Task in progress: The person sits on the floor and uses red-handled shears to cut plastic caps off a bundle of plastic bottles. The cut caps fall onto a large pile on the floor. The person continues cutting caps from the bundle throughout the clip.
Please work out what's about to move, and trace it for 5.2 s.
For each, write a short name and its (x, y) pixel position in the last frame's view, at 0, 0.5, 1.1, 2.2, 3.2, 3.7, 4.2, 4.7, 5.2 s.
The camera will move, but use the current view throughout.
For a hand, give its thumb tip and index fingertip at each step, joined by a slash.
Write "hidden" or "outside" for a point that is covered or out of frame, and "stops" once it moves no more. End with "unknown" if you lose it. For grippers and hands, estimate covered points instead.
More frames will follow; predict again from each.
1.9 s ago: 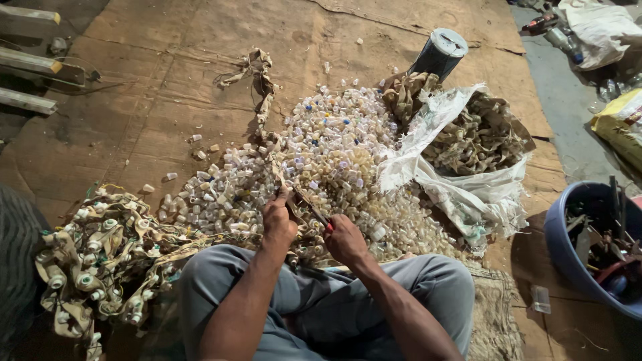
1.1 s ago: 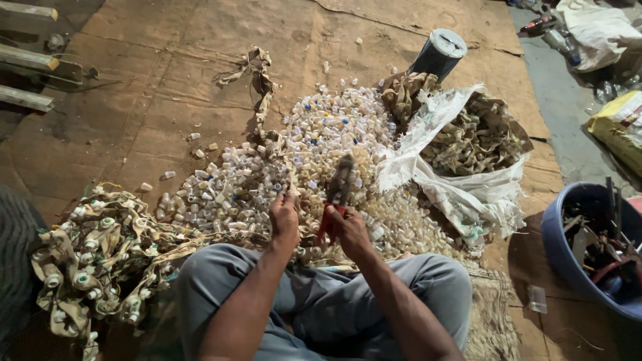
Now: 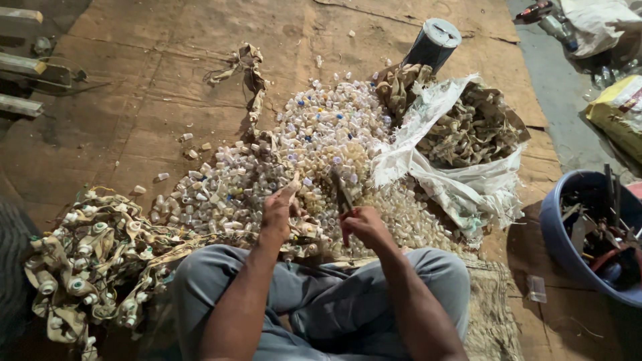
red-handled shears: (343, 202) (329, 217) (329, 217) (357, 180) (333, 204) (311, 213) (311, 213) (326, 207) (327, 200)
long beige strip with plastic caps: (289, 185) (307, 190) (294, 180) (286, 178) (275, 173) (273, 174) (275, 173) (274, 173) (284, 173)
left hand: (293, 185)/(299, 188) (313, 202)/(311, 197) (302, 194)/(298, 189) (297, 192)/(284, 182) (276, 183)/(271, 176) (277, 187)/(274, 184) (277, 185)/(275, 183) (274, 183)/(273, 178) (287, 192)/(286, 183)
right hand: (344, 223)/(341, 225) (326, 200)/(321, 192) (333, 193)/(329, 193) (346, 198)/(345, 200) (332, 219)/(330, 217) (325, 234)/(319, 224) (325, 228)/(325, 220) (321, 217)/(323, 226) (316, 207)/(309, 216)

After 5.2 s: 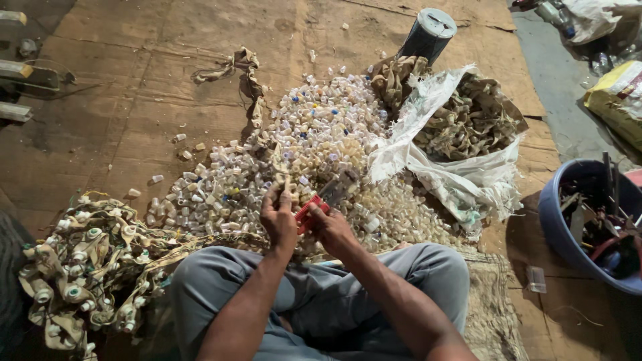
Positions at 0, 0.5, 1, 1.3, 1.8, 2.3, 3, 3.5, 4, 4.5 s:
red-handled shears: (325, 199) (340, 181) (328, 205) (311, 227) (334, 200) (330, 222) (330, 222) (331, 217) (334, 199) (315, 209)
long beige strip with plastic caps: (281, 172) (277, 172) (291, 186) (294, 184) (301, 186) (309, 189) (296, 185) (281, 179) (279, 179) (269, 176)
left hand: (285, 192)/(283, 182) (278, 191)/(277, 177) (288, 189)/(296, 191) (301, 189)/(298, 200) (294, 193)/(299, 198) (300, 204)/(309, 205) (307, 197)/(291, 191) (288, 191)/(284, 185) (293, 197)/(275, 182) (275, 184)/(266, 175)
right hand: (314, 205)/(308, 215) (332, 204)/(331, 202) (332, 228)/(328, 223) (315, 246)/(307, 237) (337, 205)/(340, 194) (330, 193)/(325, 188) (322, 198)/(319, 191) (326, 229)/(349, 209) (334, 217)/(337, 218) (332, 234)/(329, 224)

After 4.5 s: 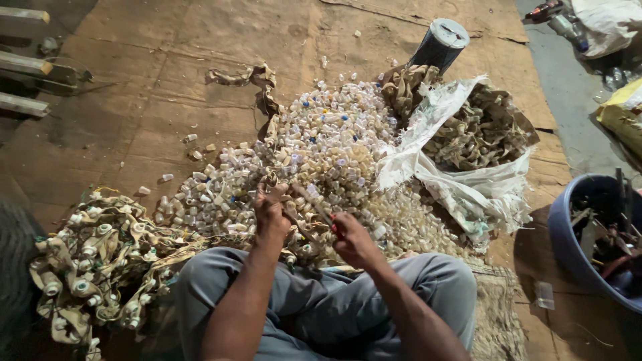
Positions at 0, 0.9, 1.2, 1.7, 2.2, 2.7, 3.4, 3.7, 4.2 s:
red-handled shears: (322, 212) (316, 213) (319, 214) (326, 212) (334, 190) (348, 198) (341, 224) (341, 224) (335, 211)
long beige strip with plastic caps: (277, 178) (282, 178) (283, 178) (280, 177) (289, 185) (302, 196) (307, 192) (305, 190) (291, 184)
left hand: (283, 185)/(274, 176) (292, 190)/(281, 174) (293, 189)/(282, 173) (287, 187)/(274, 175) (302, 196)/(279, 178) (298, 199)/(312, 195) (315, 205)/(309, 204) (319, 204)/(303, 198) (295, 189)/(298, 189)
right hand: (338, 237)/(335, 227) (332, 235)/(328, 223) (332, 235)/(333, 233) (318, 226)/(324, 238) (331, 208)/(329, 209) (340, 211)/(341, 208) (322, 209)/(318, 205) (332, 205)/(327, 199) (341, 224)/(356, 212)

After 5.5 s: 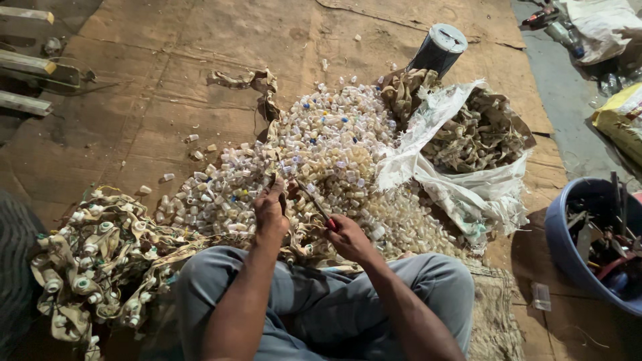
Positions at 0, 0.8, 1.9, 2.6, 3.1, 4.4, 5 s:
red-handled shears: (321, 211) (322, 211) (336, 202) (340, 221) (340, 221) (331, 208) (319, 213)
long beige strip with plastic caps: (278, 173) (279, 175) (290, 192) (311, 195) (301, 187) (272, 178) (275, 176)
left hand: (280, 180)/(279, 176) (286, 183)/(283, 183) (290, 195)/(304, 199) (314, 196)/(313, 207) (310, 195)/(306, 189) (273, 182)/(272, 182) (277, 183)/(273, 184)
right hand: (323, 230)/(328, 228) (327, 227)/(330, 227) (336, 215)/(336, 219) (323, 209)/(322, 207) (331, 200)/(328, 196) (336, 224)/(334, 227) (329, 228)/(324, 227)

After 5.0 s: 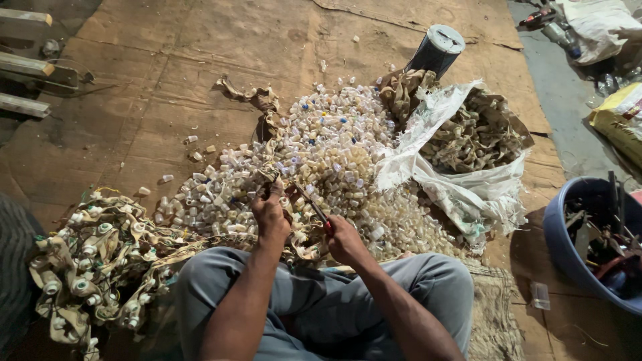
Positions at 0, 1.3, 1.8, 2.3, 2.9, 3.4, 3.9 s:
red-handled shears: (318, 212) (331, 197) (342, 205) (344, 226) stops
long beige strip with plastic caps: (274, 175) (276, 180) (291, 191) (311, 197) (313, 203) (305, 198) (305, 189)
left hand: (276, 182)/(272, 183) (282, 188)/(279, 183) (291, 188)/(300, 187) (315, 204)/(322, 212) (314, 209)/(315, 222) (293, 197)/(285, 184) (311, 198)/(307, 189)
right hand: (328, 227)/(323, 226) (328, 213)/(326, 218) (341, 218)/(345, 218) (327, 202)/(318, 199) (328, 201)/(319, 205) (333, 205)/(328, 202) (331, 208)/(320, 197)

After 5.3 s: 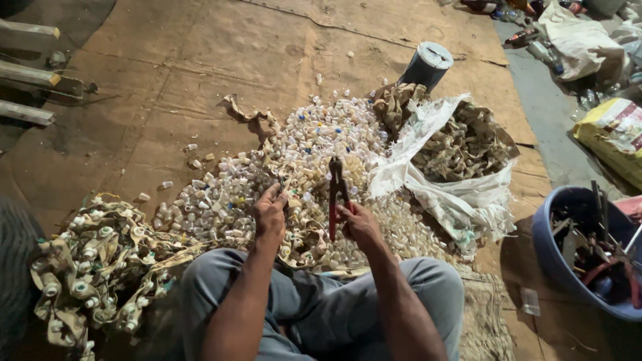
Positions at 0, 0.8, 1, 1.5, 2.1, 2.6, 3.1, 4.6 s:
red-handled shears: (337, 195) (308, 214) (308, 214) (309, 214) (311, 213) (314, 210) (313, 210) (323, 220)
long beige strip with plastic caps: (280, 178) (274, 168) (274, 169) (277, 171) (283, 174) (284, 176) (281, 173) (263, 180)
left hand: (285, 193)/(282, 183) (277, 183)/(266, 169) (277, 184)/(267, 169) (280, 185)/(271, 166) (282, 188)/(279, 170) (284, 188)/(279, 174) (282, 186)/(277, 173) (268, 188)/(265, 178)
right hand: (341, 206)/(337, 212) (317, 242)/(315, 234) (316, 241)/(313, 232) (316, 244)/(313, 235) (319, 243)/(316, 234) (325, 230)/(325, 225) (313, 227)/(316, 224) (489, 239)/(501, 234)

